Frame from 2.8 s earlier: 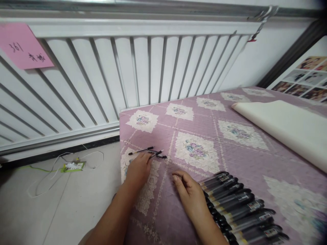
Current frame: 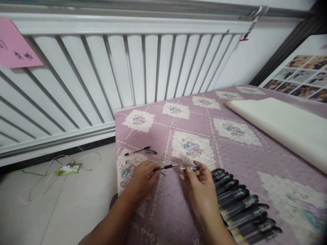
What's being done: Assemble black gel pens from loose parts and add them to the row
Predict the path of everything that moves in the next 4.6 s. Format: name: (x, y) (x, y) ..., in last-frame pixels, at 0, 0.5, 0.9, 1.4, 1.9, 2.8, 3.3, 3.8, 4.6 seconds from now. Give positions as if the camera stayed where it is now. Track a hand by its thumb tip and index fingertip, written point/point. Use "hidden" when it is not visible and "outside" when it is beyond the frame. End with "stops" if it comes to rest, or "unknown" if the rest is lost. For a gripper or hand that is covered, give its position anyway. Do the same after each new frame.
black gel pen body: (160, 169) (161, 172) (163, 174) (185, 175) (230, 184) (224, 189) (217, 186) hidden hidden
clear pen cap with black clip: (190, 168) (183, 170) (174, 174) (202, 173) (251, 180) (242, 182) hidden hidden hidden
black gel pen body: (137, 150) (137, 150) (137, 150) (137, 150) (137, 150) (137, 150) (137, 150) (138, 151) (144, 161)
small silver pen tip: (163, 173) (163, 173) (163, 173) (163, 173) (163, 173) (163, 173) (163, 173) (163, 173) (163, 180)
left hand: (159, 170)/(162, 170) (160, 173)/(164, 174) (161, 174)/(165, 175) (159, 171)/(162, 164) (165, 179)/(170, 174) (165, 178)/(169, 175) (158, 168)/(162, 164) (139, 156)/(137, 147) (142, 163)/(146, 161)
right hand: (188, 166)/(192, 162) (178, 169)/(180, 163) (171, 174)/(171, 167) (197, 172)/(204, 161) (246, 177)/(251, 168) (240, 178)/(241, 172) (231, 180)/(226, 174) (175, 191)/(168, 184) (165, 189)/(160, 185)

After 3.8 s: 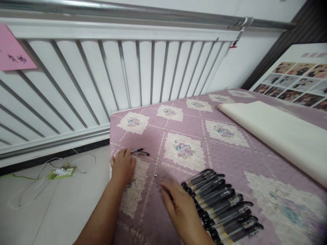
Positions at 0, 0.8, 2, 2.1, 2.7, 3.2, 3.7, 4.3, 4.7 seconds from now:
black gel pen body: (131, 152) (136, 162) (144, 169) (145, 169) (146, 171) (146, 172) (148, 174) stops
small silver pen tip: (155, 176) (154, 180) (168, 173) (169, 174) (167, 173) (164, 174) (163, 177) stops
left hand: (132, 158)/(131, 149) (134, 164)/(138, 162) (149, 170)/(150, 168) (149, 170)/(150, 169) (149, 172)/(151, 172) (150, 173)/(151, 174) stops
right hand: (164, 190)/(157, 184) (156, 189)/(151, 185) (167, 173)/(167, 172) (169, 172)/(170, 171) (167, 172)/(168, 171) (165, 175)/(164, 173) (164, 178)/(162, 176) (164, 177)/(162, 180) (163, 178)/(163, 175)

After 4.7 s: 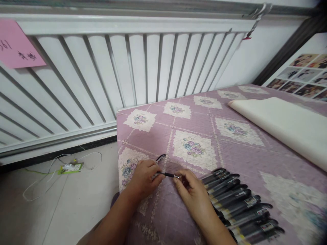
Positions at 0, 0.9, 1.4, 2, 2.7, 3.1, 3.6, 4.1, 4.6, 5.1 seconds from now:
black gel pen body: (159, 173) (159, 173) (160, 175) (160, 174) (156, 167) (154, 163) (158, 166) (158, 168) (157, 165) (168, 178)
clear pen cap with black clip: (161, 159) (161, 159) (161, 159) (161, 159) (161, 159) (161, 159) (162, 158) (162, 160) (163, 158) (177, 172)
small silver pen tip: (177, 177) (177, 177) hidden hidden (171, 167) (168, 162) (173, 167) (173, 169) (172, 162) (184, 177)
left hand: (161, 174)/(162, 174) (161, 175)/(162, 174) (163, 176)/(163, 176) (162, 175)/(163, 175) (157, 167)/(160, 162) (156, 165)/(158, 160) (157, 168)/(164, 162) (158, 169)/(161, 168) (157, 167)/(162, 165) (170, 181)/(171, 179)
right hand: (175, 177)/(174, 174) (175, 176)/(173, 177) (175, 176)/(177, 186) (176, 176)/(175, 181) (177, 177)/(175, 173) (174, 181)/(169, 182) (170, 182)/(166, 184) (170, 183)/(165, 184) (169, 183)/(165, 184) (174, 174)/(174, 167)

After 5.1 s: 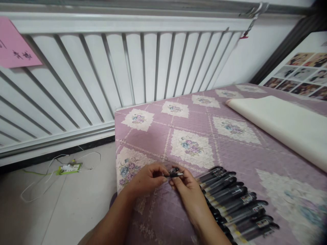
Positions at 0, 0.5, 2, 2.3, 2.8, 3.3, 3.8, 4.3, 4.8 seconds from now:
black gel pen body: (166, 176) (161, 171) (171, 176) (191, 182) (233, 188) (229, 191) (226, 192) hidden hidden
clear pen cap with black clip: (174, 171) (189, 167) (187, 174) (210, 175) (254, 182) (246, 183) (240, 183) hidden hidden
small silver pen tip: (181, 175) (176, 166) hidden hidden hidden hidden hidden hidden hidden
left hand: (167, 179)/(168, 177) (163, 174)/(165, 173) (161, 169)/(164, 168) (161, 167)/(163, 167) (162, 168)/(165, 169) (163, 170)/(165, 169) stops
right hand: (171, 172)/(171, 166) (190, 167)/(191, 162) (186, 174)/(185, 168) (209, 174)/(210, 166) (252, 178)/(256, 172) (244, 179)/(244, 174) (246, 178)/(245, 173) (229, 175)/(227, 170) (227, 176)/(223, 170)

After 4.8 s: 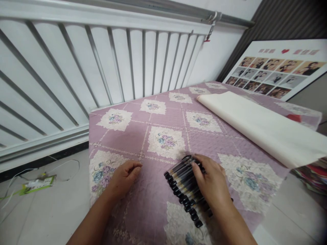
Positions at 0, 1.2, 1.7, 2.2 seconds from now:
left hand: (138, 168)/(142, 166) (139, 184)/(143, 178) (140, 180)/(144, 179) (138, 182)/(145, 182)

